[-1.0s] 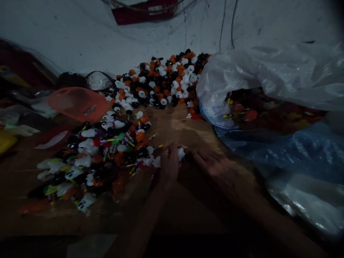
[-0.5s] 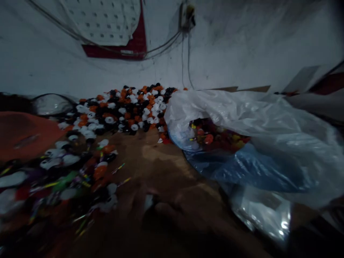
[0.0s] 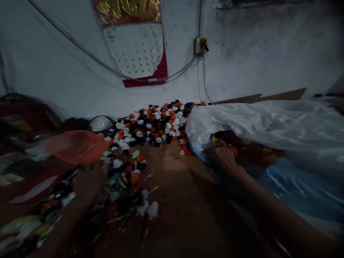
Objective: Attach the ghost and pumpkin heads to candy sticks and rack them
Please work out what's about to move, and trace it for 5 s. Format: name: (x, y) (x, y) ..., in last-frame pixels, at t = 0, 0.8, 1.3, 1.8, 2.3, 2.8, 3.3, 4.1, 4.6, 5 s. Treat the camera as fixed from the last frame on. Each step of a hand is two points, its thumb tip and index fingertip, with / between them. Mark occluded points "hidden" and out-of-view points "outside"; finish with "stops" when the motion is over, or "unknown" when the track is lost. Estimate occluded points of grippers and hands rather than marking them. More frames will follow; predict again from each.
black plastic head: hidden hidden (177, 177) (183, 194) (190, 207) (194, 209) (203, 217) (209, 220) (210, 229) (210, 226)
candy stick with yellow top: hidden (214, 138) (192, 174) (197, 192) (206, 209) (213, 210) (215, 219) (218, 223) (218, 229) (216, 229)
right hand: (216, 152)/(213, 153) (214, 152)/(211, 150) (200, 175)/(198, 171) (203, 195)/(197, 189) (212, 210)/(202, 203) (222, 213)/(211, 207) (222, 222)/(217, 225) (228, 234)/(220, 231) (232, 254)/(217, 233) (220, 229)/(218, 233)

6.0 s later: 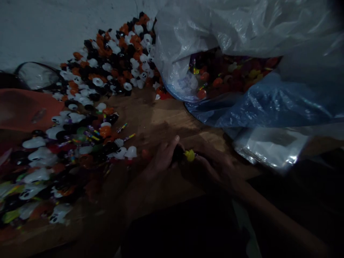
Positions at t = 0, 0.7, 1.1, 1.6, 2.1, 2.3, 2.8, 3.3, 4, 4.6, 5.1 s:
black plastic head: (178, 153) (177, 157) hidden hidden hidden (162, 142) (168, 146) (171, 148) (176, 152) (180, 156) (183, 154)
candy stick with yellow top: (191, 156) (193, 150) (182, 142) (166, 131) (168, 137) (174, 134) (177, 143) (183, 149) (184, 154) (188, 159) (192, 153)
left hand: (178, 137)/(184, 152) (189, 155)/(189, 152) (177, 76)/(184, 93) (145, 126)/(152, 142) unknown

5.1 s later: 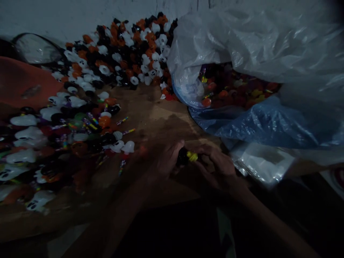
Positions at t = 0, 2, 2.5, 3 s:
black plastic head: (183, 156) (190, 163) (193, 167) (192, 169)
candy stick with yellow top: (193, 157) (199, 166) stops
left hand: (185, 142)/(184, 153) (194, 154)/(192, 162) (192, 151)/(191, 163) (196, 151)/(195, 158)
right hand: (196, 163)/(193, 153) (206, 174)/(195, 164) (203, 170)/(197, 168) (196, 168)/(199, 173)

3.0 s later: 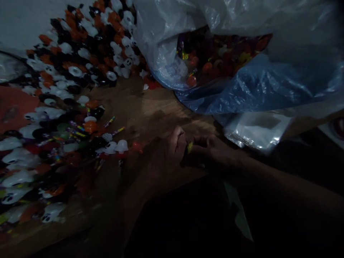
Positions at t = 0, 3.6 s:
right hand: (188, 151)/(192, 155) (153, 113)/(147, 108)

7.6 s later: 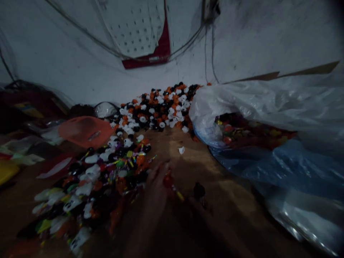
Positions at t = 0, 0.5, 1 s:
orange pumpkin candy stick: (170, 183) (109, 154) (109, 154)
candy stick with dark top: (200, 193) (202, 181) (203, 171)
left hand: (168, 162)/(167, 158) (164, 128)/(165, 124) (190, 130)/(188, 133)

